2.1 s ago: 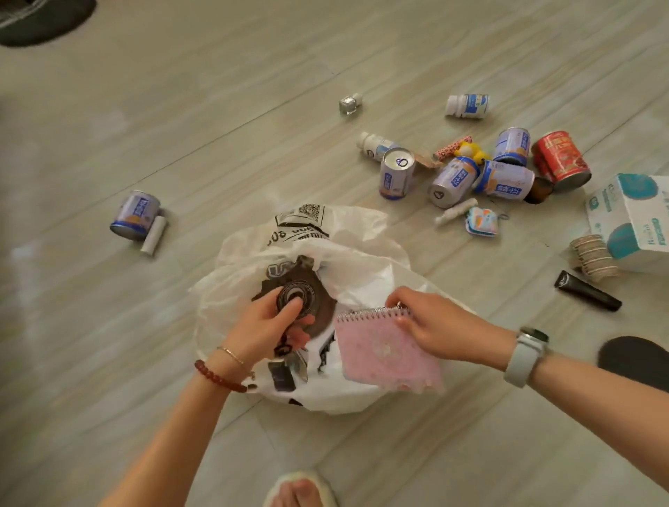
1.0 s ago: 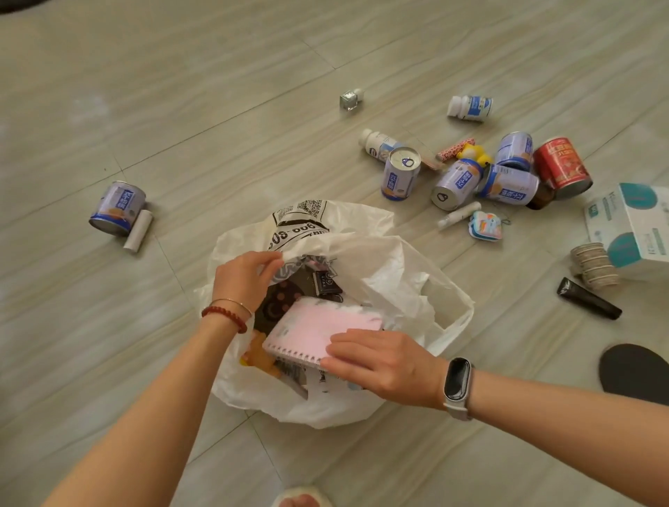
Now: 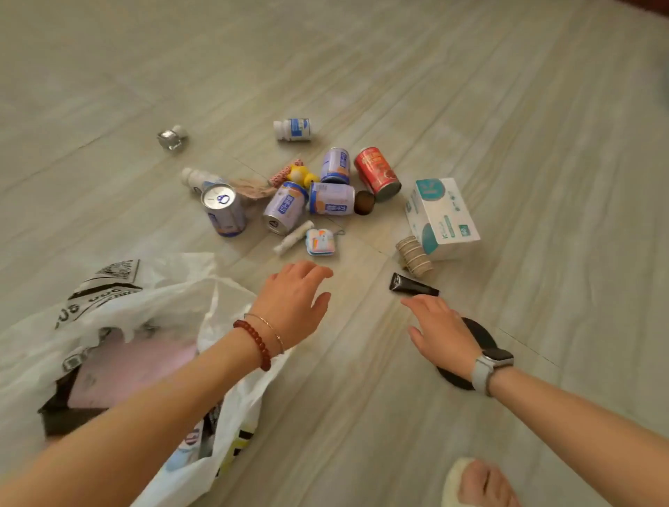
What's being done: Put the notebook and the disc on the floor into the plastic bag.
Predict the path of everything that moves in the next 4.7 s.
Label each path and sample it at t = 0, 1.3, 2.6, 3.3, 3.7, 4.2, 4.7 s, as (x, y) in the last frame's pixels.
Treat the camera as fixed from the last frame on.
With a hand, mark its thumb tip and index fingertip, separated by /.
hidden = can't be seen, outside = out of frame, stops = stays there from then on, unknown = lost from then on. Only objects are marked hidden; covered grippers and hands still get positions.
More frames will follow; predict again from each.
black disc: (468, 353) (256, 334) (117, 391) stops
black squeeze tube: (413, 286) (107, 366) hidden hidden (180, 412) hidden hidden
spool of twine: (414, 256) (414, 256) (414, 256) (398, 252) (375, 260) (335, 251) (180, 344)
small blue and white keychain pouch: (321, 243) (321, 243) (321, 243) (321, 243) (338, 274) (299, 268) (110, 411)
left hand: (330, 289)/(332, 268) (95, 381)/(95, 372) (55, 457)/(13, 447) (335, 262)/(332, 230) (349, 271)/(338, 258) (314, 266)/(307, 237) (134, 396)/(91, 381)
right hand: (408, 322)/(402, 293) (261, 310)/(247, 305) (180, 371)/(140, 348) (400, 266)/(394, 244) (377, 271)/(369, 237) (332, 260)/(334, 219) (192, 354)/(150, 325)

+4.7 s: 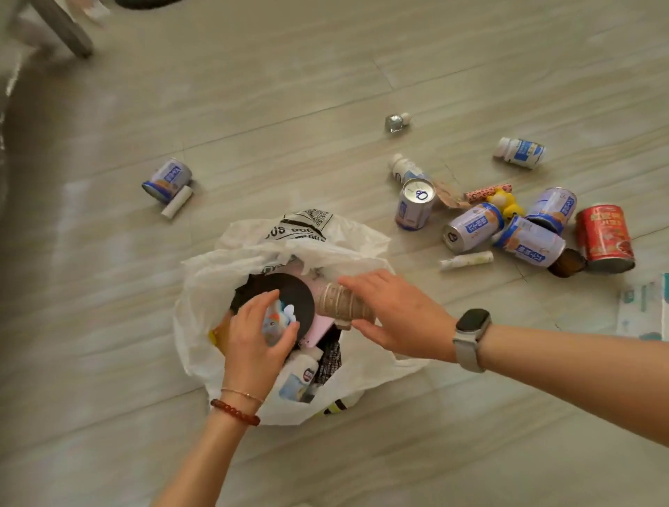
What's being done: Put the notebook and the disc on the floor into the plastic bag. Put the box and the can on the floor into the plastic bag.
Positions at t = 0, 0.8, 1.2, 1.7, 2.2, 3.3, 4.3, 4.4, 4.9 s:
white plastic bag: (287, 317) (304, 313) (301, 302) (301, 302) (301, 302) (301, 302) (313, 317) (317, 317) (323, 284)
spool of twine: (343, 302) (354, 322) stops
small blue and white keychain pouch: (277, 319) hidden hidden hidden hidden hidden (295, 328) stops
slim white tube: (466, 260) (466, 260) (466, 260) (476, 258) (470, 273) (291, 286) hidden hidden hidden
white and teal box: (646, 310) (646, 310) (646, 310) outside (633, 329) (358, 332) (295, 247) (301, 250) (321, 234)
left hand: (301, 321)/(279, 291) (354, 353)/(346, 315) (375, 317)/(375, 292) (486, 276)/(474, 250) (464, 278)/(457, 273) (282, 300)/(275, 277) (246, 185)/(245, 190) (250, 185)/(248, 190) (253, 164)/(247, 164)
right hand: (354, 319)/(338, 276) (427, 267)/(426, 280) (437, 297)/(431, 273) (633, 313)/outside (626, 327)/outside (377, 386)/(361, 312) (307, 266)/(307, 199) (326, 258)/(353, 213) (388, 151)/(377, 166)

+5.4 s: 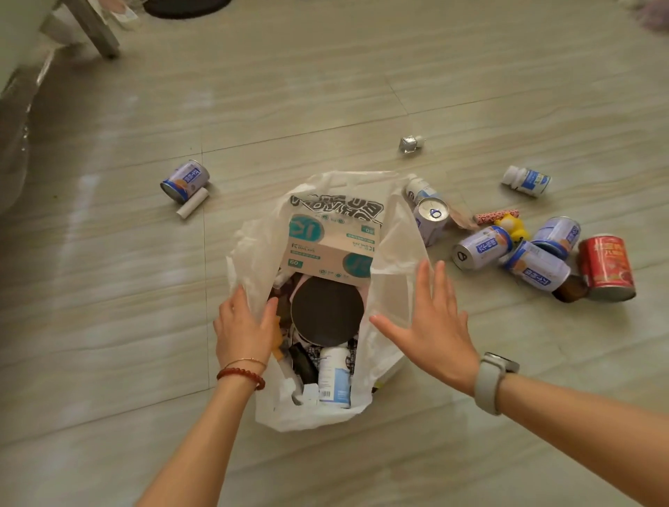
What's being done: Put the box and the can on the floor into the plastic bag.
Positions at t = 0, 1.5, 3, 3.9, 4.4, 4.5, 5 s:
lavender and blue can: (430, 220) (430, 220) (433, 207) (340, 308) stops
lavender and blue can: (481, 248) (481, 248) (468, 248) (377, 293) stops
left hand: (271, 297)/(243, 287) (319, 268)/(309, 231) (450, 213)/(429, 185) (349, 291)/(314, 273) (413, 242)/(401, 220) (457, 231)/(448, 210) (526, 209)/(517, 198)
right hand: (370, 313)/(425, 256) (405, 277)/(393, 235) (481, 261)/(471, 226) (365, 268)/(362, 239) (475, 252)/(463, 232) (502, 263)/(501, 233) (530, 271)/(540, 247)

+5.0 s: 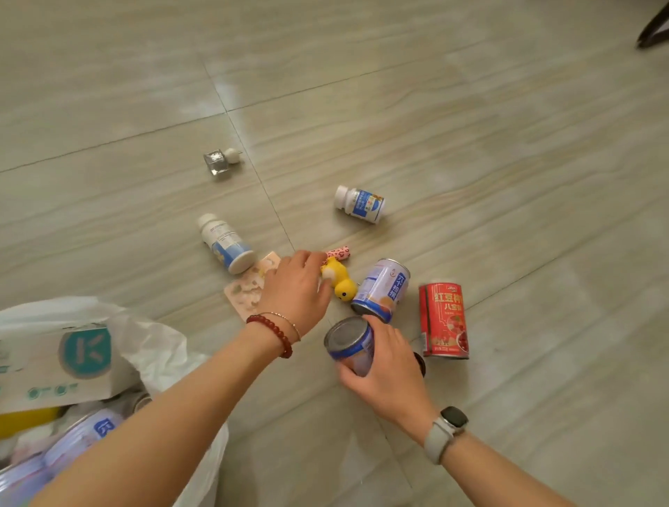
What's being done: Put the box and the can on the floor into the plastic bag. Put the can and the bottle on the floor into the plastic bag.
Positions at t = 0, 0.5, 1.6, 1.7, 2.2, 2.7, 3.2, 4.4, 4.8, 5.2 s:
white plastic bag: (99, 402) (99, 402) (99, 402) (99, 402) (109, 469) outside outside stops
lavender and blue can: (353, 345) (451, 325) (20, 391) (39, 397) (61, 394) stops
lavender and blue can: (380, 290) (389, 287) outside outside outside outside outside outside hidden hidden
red can: (444, 320) (444, 320) (444, 320) (444, 320) (444, 320) (444, 320) (444, 320) (417, 307) (147, 329) outside
yellow toy figure: (340, 279) (340, 279) (340, 279) (340, 279) (340, 279) (340, 279) (340, 279) (343, 284) (6, 350) (45, 408)
left hand: (329, 273)/(324, 251) (395, 305)/(375, 262) outside outside outside outside outside (343, 282)/(336, 257) outside outside
right hand: (334, 363)/(355, 315) (457, 312)/(462, 293) (1, 427)/(9, 339) (33, 427)/(16, 362) (117, 346)/(155, 304) (40, 278)/(59, 310) (64, 330)/(92, 285) (400, 309)/(436, 273) (70, 386)/(112, 256) outside

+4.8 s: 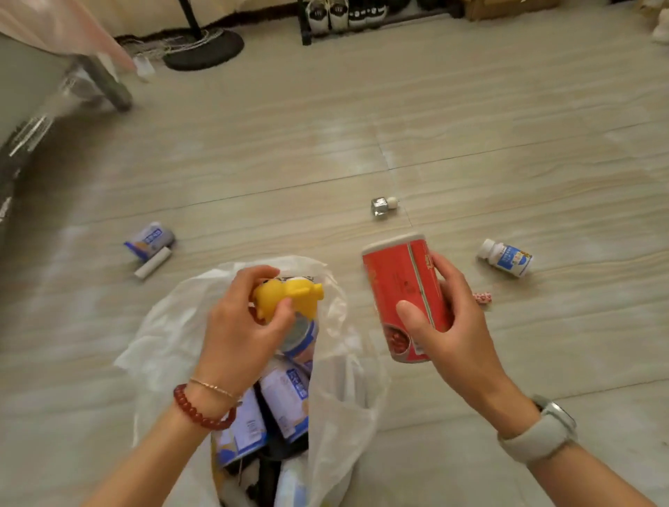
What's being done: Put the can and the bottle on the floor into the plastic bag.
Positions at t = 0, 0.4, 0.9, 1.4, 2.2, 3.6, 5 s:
red can: (406, 298) (250, 337) (243, 338) (249, 332) stops
yellow toy figure: (287, 298) (274, 345) stops
small dark brown jar: hidden hidden hidden hidden (504, 359) (281, 374) (296, 482)
peach illustrated card packet: (413, 307) (413, 307) (413, 307) (413, 307) (430, 345) (257, 448) (215, 505)
left hand: (292, 299)/(284, 272) (219, 358)/(211, 334) (210, 361)/(190, 331) (438, 353)/(442, 315) (439, 346)/(411, 310) (281, 485)/(263, 408) outside
right hand: (399, 309)/(420, 247) (250, 361)/(253, 299) (250, 375)/(233, 335) (508, 394)/(516, 363) (492, 361)/(492, 339) (279, 392)/(269, 344) (285, 477)/(289, 445)

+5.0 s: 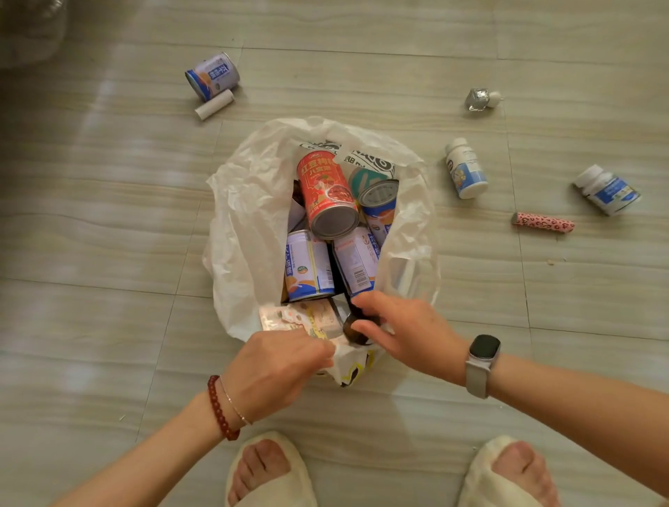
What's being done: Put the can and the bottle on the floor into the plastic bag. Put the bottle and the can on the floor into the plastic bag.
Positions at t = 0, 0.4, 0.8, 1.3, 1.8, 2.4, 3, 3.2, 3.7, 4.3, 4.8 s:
white plastic bag: (324, 251) (328, 247) (336, 239) stops
small dark brown jar: (360, 327) (374, 314) hidden hidden hidden hidden hidden hidden hidden hidden hidden
tall white bottle with light blue label: (465, 168) (465, 168) (465, 168) (469, 170) (536, 112) (351, 285) (359, 302) stops
pink leopard-print tube: (544, 222) (544, 222) (544, 222) (540, 228) (552, 206) (384, 276) (389, 327) stops
white pill bottle with blue label: (607, 190) (607, 190) (607, 190) (607, 190) (607, 190) (607, 190) (607, 190) (615, 185) (574, 202) (446, 190) (352, 238)
left hand: (332, 349)/(329, 352) (306, 334)/(302, 332) (371, 214)/(361, 205) (468, 180)/(498, 163) (558, 123)/(554, 84) (386, 256)/(352, 249) (523, 130)/(515, 107) (522, 145)/(518, 118) (490, 229)/(491, 190) (367, 96)/(358, 91) (274, 228)/(215, 194)
right hand: (353, 319)/(352, 300) (398, 327)/(376, 320) (443, 286)/(429, 254) (542, 229)/(530, 213) (561, 186)/(587, 152) (381, 253)/(377, 224) (554, 173)/(558, 144) (590, 195)/(607, 169) (564, 203)/(594, 181) (434, 215)/(443, 154) (365, 242)/(355, 215)

